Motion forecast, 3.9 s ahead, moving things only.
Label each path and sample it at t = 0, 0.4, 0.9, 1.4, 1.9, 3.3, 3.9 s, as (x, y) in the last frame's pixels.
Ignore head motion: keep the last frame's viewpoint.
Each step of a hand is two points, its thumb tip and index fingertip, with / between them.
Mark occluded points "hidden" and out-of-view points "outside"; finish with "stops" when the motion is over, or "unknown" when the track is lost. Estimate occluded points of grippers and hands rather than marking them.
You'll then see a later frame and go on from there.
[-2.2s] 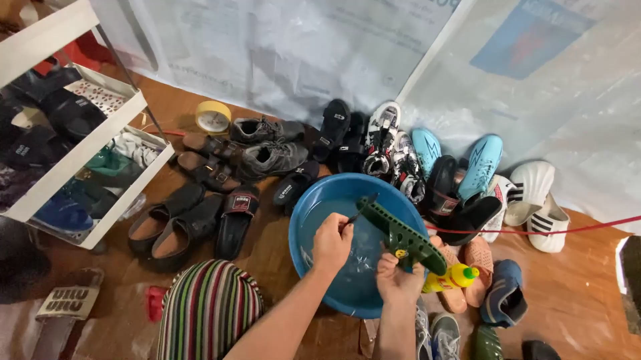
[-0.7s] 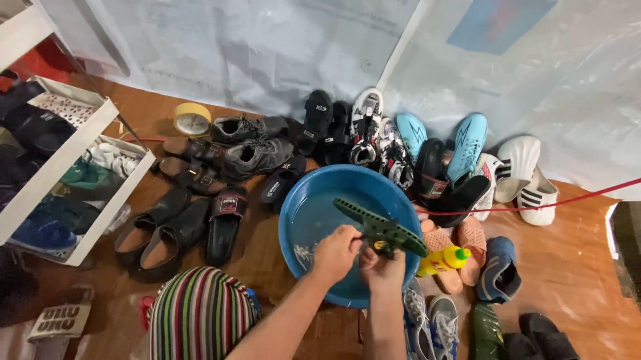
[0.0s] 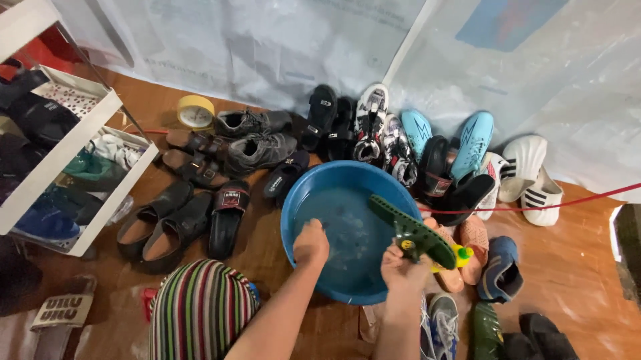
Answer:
dark green slide sandal with smiley: (413, 234) (412, 236) (401, 232) (400, 231) (404, 231) stops
dark toothbrush: hidden hidden hidden (375, 230) (363, 226) (352, 217) (339, 207)
left hand: (320, 231)/(316, 227) (321, 249)/(324, 250) (385, 244)/(383, 239) (371, 234)/(368, 230) (361, 232)/(358, 228) (347, 224)/(346, 222) (332, 217)/(332, 220)
right hand: (422, 249)/(401, 239) (417, 252)/(399, 243) (411, 240)/(391, 241) (410, 244)/(394, 244) (419, 244)/(402, 247) (413, 240)/(397, 241) (422, 243)/(389, 233)

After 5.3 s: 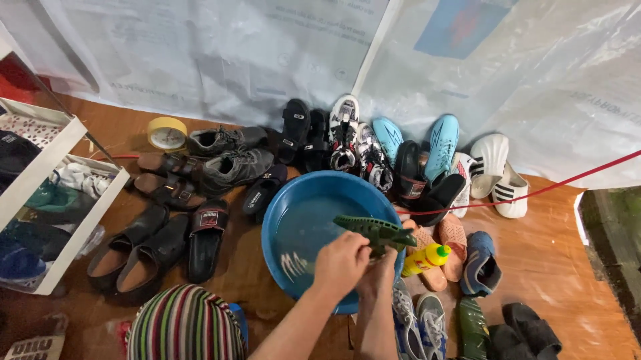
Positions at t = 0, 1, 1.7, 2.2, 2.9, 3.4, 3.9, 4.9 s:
dark green slide sandal with smiley: (377, 232) (378, 238) (377, 239) (372, 230) (381, 230) (365, 230) (340, 230) (347, 231)
dark toothbrush: hidden (351, 231) hidden hidden (319, 219) (344, 220) (321, 221) (327, 239)
left hand: (365, 248)/(364, 249) (342, 237)/(339, 242) (354, 243)/(353, 245) (353, 242)/(353, 237) (313, 229)/(311, 229) (344, 231)/(339, 234) (334, 224)/(336, 229) (320, 242)/(323, 243)
right hand: (385, 242)/(372, 236) (384, 247)/(378, 246) (380, 244)/(380, 243) (385, 241)/(367, 237) (398, 245)/(379, 236) (385, 238)/(364, 243) (368, 239)/(366, 246) (375, 243)/(377, 251)

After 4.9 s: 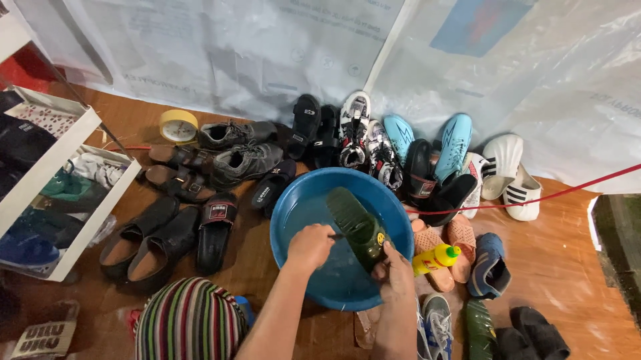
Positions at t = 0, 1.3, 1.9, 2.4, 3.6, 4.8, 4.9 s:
dark green slide sandal with smiley: (358, 229) (375, 232) (397, 223) (366, 226) (360, 220) (382, 229) (383, 229)
dark toothbrush: (338, 236) (323, 255) (329, 238) (336, 218) (313, 186) (324, 224) (325, 224)
left hand: (330, 239)/(333, 240) (313, 277)/(311, 266) (308, 262)/(314, 264) (309, 224)/(327, 215) (297, 189)/(301, 197) (312, 225)/(307, 226) (312, 227)/(306, 226)
right hand: (386, 242)/(387, 250) (388, 249)/(385, 257) (402, 245)/(396, 259) (379, 242)/(378, 247) (378, 233)/(378, 240) (376, 242)/(386, 243) (378, 242)/(387, 238)

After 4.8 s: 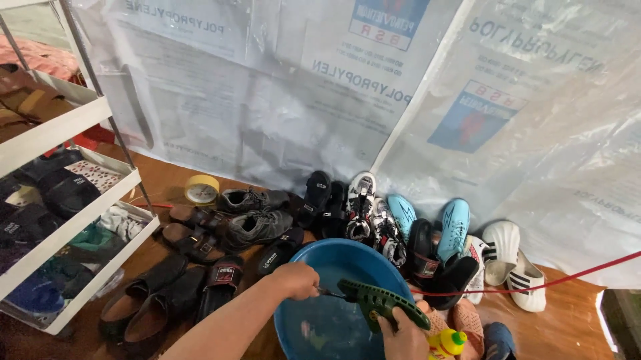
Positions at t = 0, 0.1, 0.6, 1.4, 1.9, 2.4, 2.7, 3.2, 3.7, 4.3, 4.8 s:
dark green slide sandal with smiley: (385, 304) (386, 304) (392, 305) (375, 285) (379, 286) (378, 287) (377, 284) (379, 282) (377, 283) stops
dark toothbrush: (329, 293) (329, 294) (329, 292) (335, 264) hidden hidden hidden (321, 243) (353, 288) (345, 286) (347, 287)
left hand: (317, 293)/(311, 294) (316, 295)/(310, 294) (316, 295)/(308, 292) (325, 266)/(308, 276) (328, 278)/(322, 287) (331, 292)/(327, 299) (314, 285)/(318, 292) (310, 251)/(303, 262) (331, 296)/(335, 303) (333, 290)/(329, 297) (334, 288)/(326, 295)
right hand: (378, 318)/(388, 319) (380, 318)/(389, 315) (386, 316)/(394, 314) (384, 303)/(391, 307) (384, 303)/(384, 296) (379, 306)/(383, 296) (373, 307)/(377, 298) (376, 307)/(385, 295) (371, 308)/(377, 294) (377, 309)/(375, 296) (385, 309)/(383, 300)

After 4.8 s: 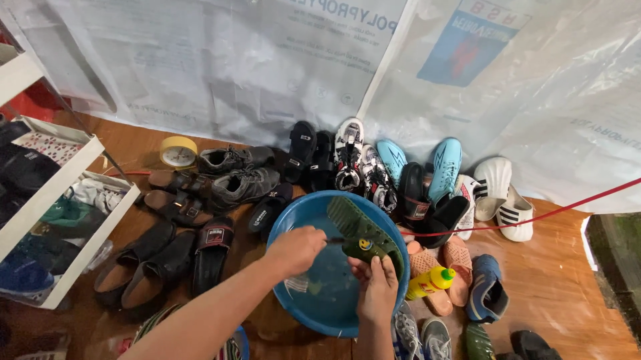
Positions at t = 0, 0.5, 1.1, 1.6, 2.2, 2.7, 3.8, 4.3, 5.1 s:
dark green slide sandal with smiley: (364, 236) (348, 233) (342, 235) (357, 236) (362, 234) (360, 234) (355, 231) (354, 233) (339, 229)
dark toothbrush: (337, 241) (348, 224) (339, 244) (339, 235) (330, 238) (328, 241) (335, 245) (336, 233) (342, 217)
left hand: (323, 243)/(316, 250) (343, 244)/(333, 246) (330, 234)/(322, 242) (324, 241)/(312, 250) (296, 245)/(302, 253) (316, 242)/(301, 250) (320, 246)/(306, 253) (322, 238)/(307, 247) (332, 233)/(319, 236)
right hand: (375, 258)/(373, 250) (363, 257)/(380, 253) (351, 261)/(353, 254) (358, 262)/(360, 241) (361, 268)/(367, 240) (363, 276)/(367, 248) (371, 269)/(371, 246) (368, 268)/(372, 253) (364, 270)/(366, 253)

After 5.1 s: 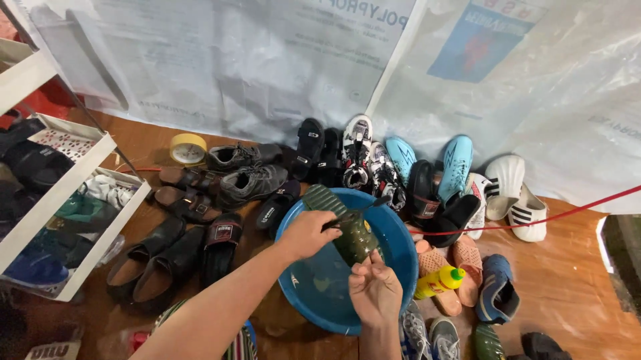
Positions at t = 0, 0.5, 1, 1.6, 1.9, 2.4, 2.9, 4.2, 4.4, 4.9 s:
dark green slide sandal with smiley: (347, 227) (353, 227) (365, 228) (365, 223) (379, 226) (385, 229) (373, 226) stops
dark toothbrush: (350, 215) (353, 214) (339, 231) (347, 245) (348, 244) (350, 241) (353, 238) (341, 231) (344, 241) (341, 237)
left hand: (339, 231)/(327, 234) (344, 225)/(338, 216) (317, 236)/(311, 246) (316, 250)/(317, 258) (296, 239)/(302, 245) (315, 269)/(307, 267) (333, 241)/(326, 249) (325, 234)/(315, 242) (327, 243)/(317, 248) (323, 237)/(319, 242)
right hand: (372, 269)/(373, 251) (368, 271)/(367, 249) (373, 270)/(382, 262) (367, 271)/(377, 246) (378, 272)/(392, 249) (384, 268)/(402, 257) (366, 269)/(378, 244) (377, 269)/(385, 256) (384, 267)/(388, 258) (394, 271)/(390, 254)

